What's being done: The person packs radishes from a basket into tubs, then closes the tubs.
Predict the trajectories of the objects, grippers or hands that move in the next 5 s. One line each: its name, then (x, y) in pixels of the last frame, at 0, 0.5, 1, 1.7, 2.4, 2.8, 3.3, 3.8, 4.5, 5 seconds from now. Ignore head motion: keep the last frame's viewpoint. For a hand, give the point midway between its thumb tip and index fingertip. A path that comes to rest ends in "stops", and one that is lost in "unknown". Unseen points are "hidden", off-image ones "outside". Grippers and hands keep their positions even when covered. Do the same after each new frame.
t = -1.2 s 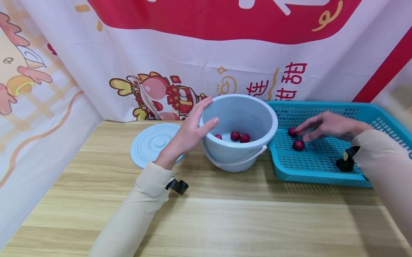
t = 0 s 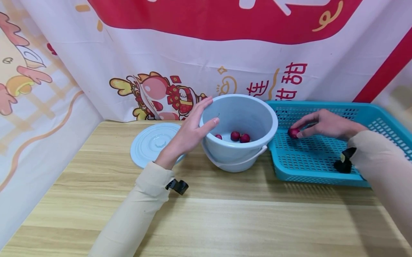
small red radish: (294, 133) (292, 118) (286, 102) (261, 97) (237, 110) (235, 116) (235, 119) (235, 121) hidden hidden
right hand: (290, 132) (287, 116) (284, 100) (258, 94) (235, 108) (233, 115) (232, 118) (232, 119) (233, 119) (244, 105)

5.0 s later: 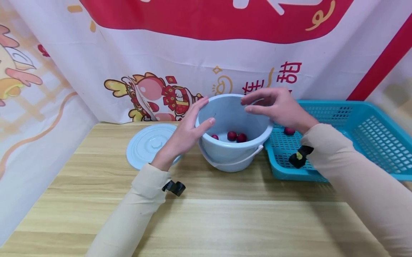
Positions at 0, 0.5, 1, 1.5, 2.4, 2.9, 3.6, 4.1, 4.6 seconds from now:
small red radish: (290, 131) (290, 131) (290, 131) (289, 130) (286, 135) (288, 127) (284, 110) (275, 102) (259, 95)
right hand: (240, 104) (272, 106) (284, 120) (285, 127) (282, 132) (283, 126) (280, 107) (272, 100) (256, 93)

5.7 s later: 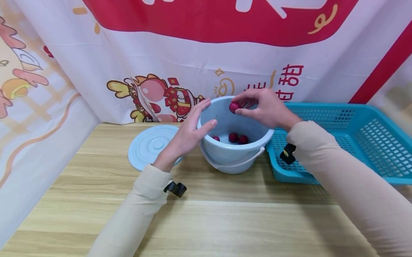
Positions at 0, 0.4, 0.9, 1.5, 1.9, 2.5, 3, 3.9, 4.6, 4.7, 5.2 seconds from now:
left hand: (211, 110) (210, 110) (210, 110) (210, 110) (210, 110) (206, 106) (187, 93) (134, 113) (138, 142) stops
right hand: (231, 108) (232, 112) (231, 113) (231, 113) (231, 112) (221, 103) (197, 96) (148, 113) (161, 143) (162, 145) (162, 147)

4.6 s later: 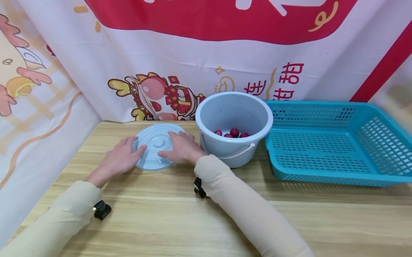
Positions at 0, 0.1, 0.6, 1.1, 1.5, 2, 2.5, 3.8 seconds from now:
round light blue tub lid: (159, 146) (159, 146) (160, 146) (158, 146) (155, 140) (149, 130) (142, 111) (221, 99)
left hand: (139, 140) (139, 141) (139, 138) (135, 134) (133, 132) (128, 121) (123, 102) (203, 93)
right hand: (161, 141) (163, 143) (163, 145) (166, 135) (166, 132) (161, 121) (153, 103) (233, 94)

